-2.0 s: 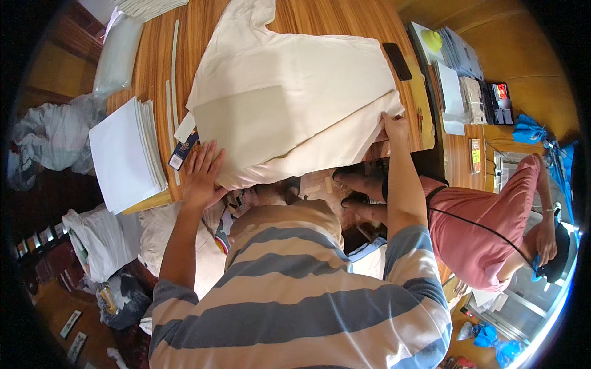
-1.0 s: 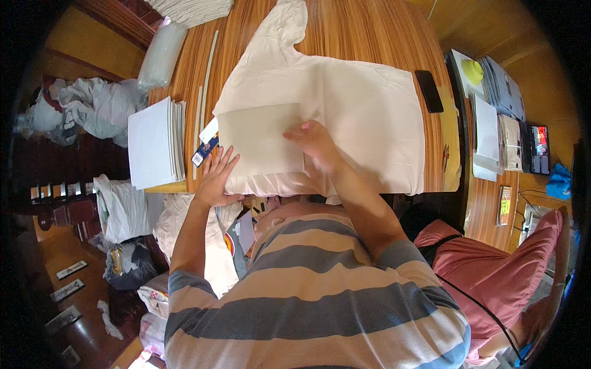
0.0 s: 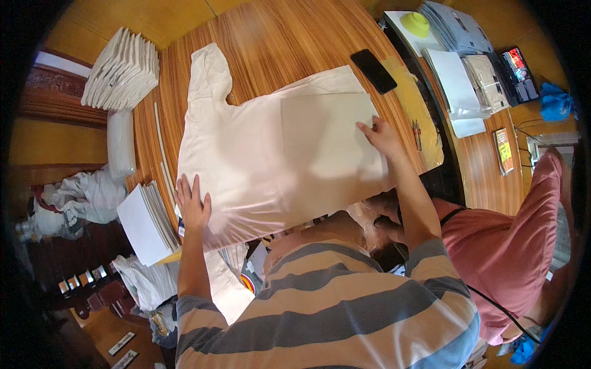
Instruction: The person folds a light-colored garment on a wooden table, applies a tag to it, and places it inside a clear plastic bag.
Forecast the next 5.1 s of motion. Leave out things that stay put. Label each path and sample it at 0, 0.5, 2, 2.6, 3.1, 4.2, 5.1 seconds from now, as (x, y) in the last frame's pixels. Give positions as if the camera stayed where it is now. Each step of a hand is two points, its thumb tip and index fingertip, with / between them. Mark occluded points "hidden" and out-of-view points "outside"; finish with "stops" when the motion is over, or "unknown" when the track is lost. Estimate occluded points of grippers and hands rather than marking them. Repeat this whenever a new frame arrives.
cream long-sleeved shirt: (272, 157) (282, 141) (268, 130) (278, 136) (283, 139) (233, 168) (233, 168)
beige folding board: (328, 136) (317, 121) (313, 107) (323, 107) (341, 117) (324, 167) (232, 191)
left hand: (206, 196)/(193, 175) (232, 110)/(224, 91) (255, 104)/(250, 83) (290, 143)/(281, 115) (229, 147)/(214, 129) (202, 221)/(188, 207) (228, 238)/(217, 219)
right hand: (358, 124)/(363, 128) (351, 113)/(363, 119) (326, 80)/(331, 61) (347, 95)/(369, 96) (369, 114)/(369, 111) (365, 168)/(378, 157) (269, 175)/(270, 171)

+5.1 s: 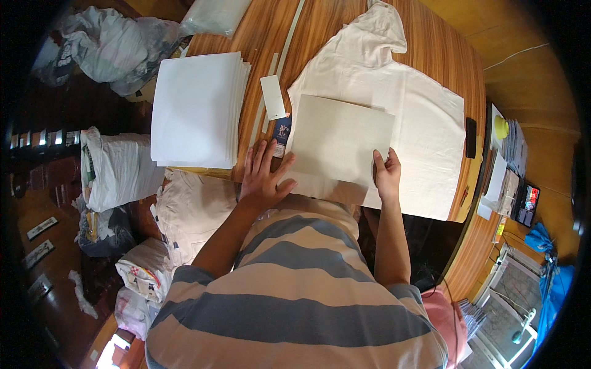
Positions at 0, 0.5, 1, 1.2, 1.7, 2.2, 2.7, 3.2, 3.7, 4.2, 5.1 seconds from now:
cream long-sleeved shirt: (397, 125) (397, 125) (397, 125) (397, 125) (397, 125) (403, 152) (425, 164) (410, 136) (414, 118) (428, 125) (445, 125)
beige folding board: (340, 141) (337, 142) (332, 142) (297, 114) stops
left hand: (293, 182)/(294, 155) (294, 180)/(293, 155) (290, 177)/(292, 154) (290, 176)/(290, 153) (286, 207)/(275, 195) (293, 193)/(291, 184) (304, 142)/(302, 142) (369, 128)/(372, 111) (376, 128)/(376, 116) (367, 117)/(367, 108) (349, 172)/(356, 140)
right hand: (376, 151)/(375, 147) (372, 148)/(372, 144) (367, 148)/(385, 142) (367, 165)/(379, 156) (428, 221)/(430, 218) (424, 220)/(424, 218) (464, 192)/(454, 194) (400, 149)/(402, 142) (387, 136)/(392, 126) (457, 143)/(457, 145) (429, 168)/(443, 158)

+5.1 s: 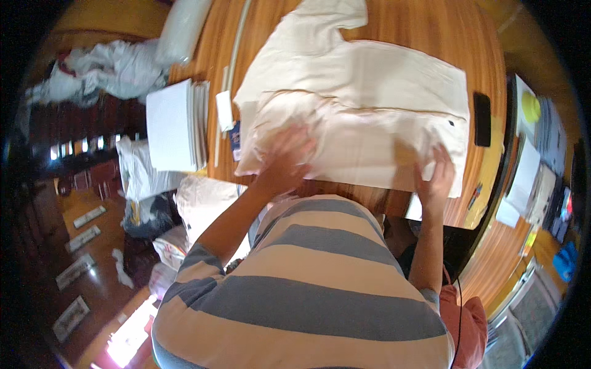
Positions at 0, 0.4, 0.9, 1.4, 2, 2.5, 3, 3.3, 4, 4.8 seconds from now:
cream long-sleeved shirt: (351, 111) (316, 113) (316, 114) (331, 118) (338, 103) (332, 111) (357, 128) (363, 125) (354, 111) (365, 141)
left hand: (308, 168)/(308, 135) (261, 168)/(248, 133) (249, 151)/(250, 131) (240, 151)/(246, 135) (253, 153)/(253, 129) (243, 154)/(250, 126) (240, 154)/(252, 126) (239, 154)/(250, 133) (274, 62)/(266, 61) (257, 156)/(257, 141)
right hand: (416, 160)/(432, 147) (301, 161)/(298, 152) (419, 120)/(434, 107) (430, 189)/(450, 180) (340, 20)/(359, 30) (443, 130)/(439, 119) (408, 181)/(414, 174) (426, 185)/(444, 171) (448, 101)/(452, 85) (443, 206)/(443, 190)

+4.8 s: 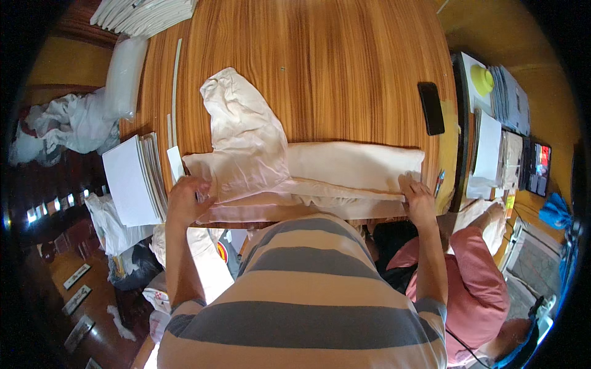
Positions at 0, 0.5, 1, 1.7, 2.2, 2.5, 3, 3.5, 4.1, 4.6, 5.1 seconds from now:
cream long-sleeved shirt: (300, 175) (308, 178) (323, 181) (299, 181) (274, 199) (279, 198) (301, 187) (308, 181) (319, 166) (317, 171) (309, 173)
left hand: (214, 198)/(211, 183) (280, 211)/(291, 194) (308, 202)/(313, 173) (241, 184)/(216, 164) (246, 208)/(226, 161) (238, 215)/(235, 204) (235, 170)/(228, 166) (260, 186)/(257, 161) (337, 194)/(332, 176) (342, 210)/(327, 212) (341, 215)/(327, 218)
right hand: (408, 202)/(405, 187) (406, 206)/(404, 199) (389, 186)/(397, 167) (294, 101)/(302, 84) (261, 198)/(267, 174) (359, 198)/(367, 198) (397, 158)/(397, 167) (383, 153)/(397, 144) (347, 188)/(350, 180) (319, 200)/(315, 182) (310, 188)/(306, 165)

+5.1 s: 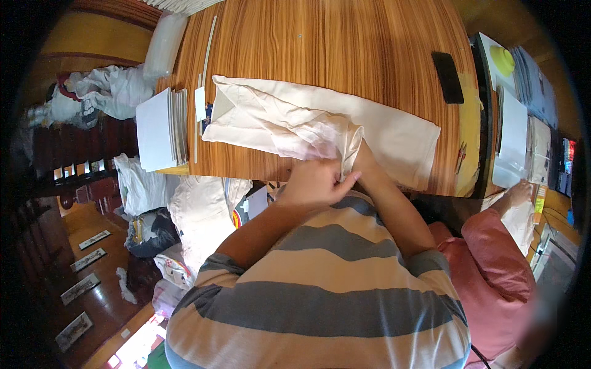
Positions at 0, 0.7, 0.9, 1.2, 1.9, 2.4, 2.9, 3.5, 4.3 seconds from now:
cream long-sleeved shirt: (319, 125) (319, 125) (313, 127) (312, 124) (298, 120) (294, 112) (290, 109) stops
left hand: (346, 166)/(333, 171) (293, 112)/(291, 120) (287, 109)/(285, 117) (283, 111)/(283, 114) (284, 108)/(284, 110) (284, 117)/(285, 113) (287, 123)/(286, 118) (291, 120)/(286, 122) (289, 122)/(283, 124)
right hand: (321, 144)/(319, 121) (337, 154)/(339, 135) (342, 162)/(345, 144) (353, 164)/(356, 150) (324, 147)/(322, 137) (299, 114)/(299, 110) (295, 117)/(296, 113) stops

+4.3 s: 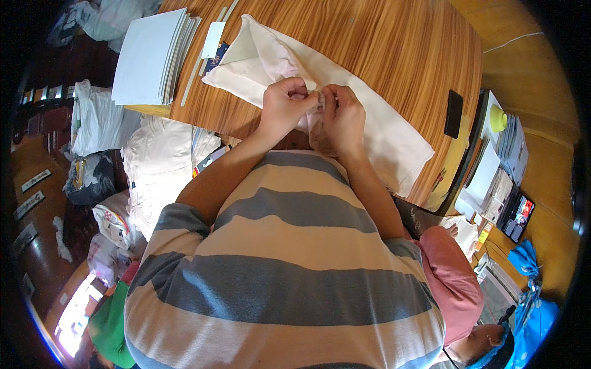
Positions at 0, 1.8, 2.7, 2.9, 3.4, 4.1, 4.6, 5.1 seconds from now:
left hand: (316, 96)/(309, 95) (315, 96)/(309, 93) (319, 97)/(312, 96) (317, 97)/(312, 95) (314, 94)/(307, 96) (318, 87)/(313, 89) (319, 85)/(319, 87) (317, 82)/(317, 84)

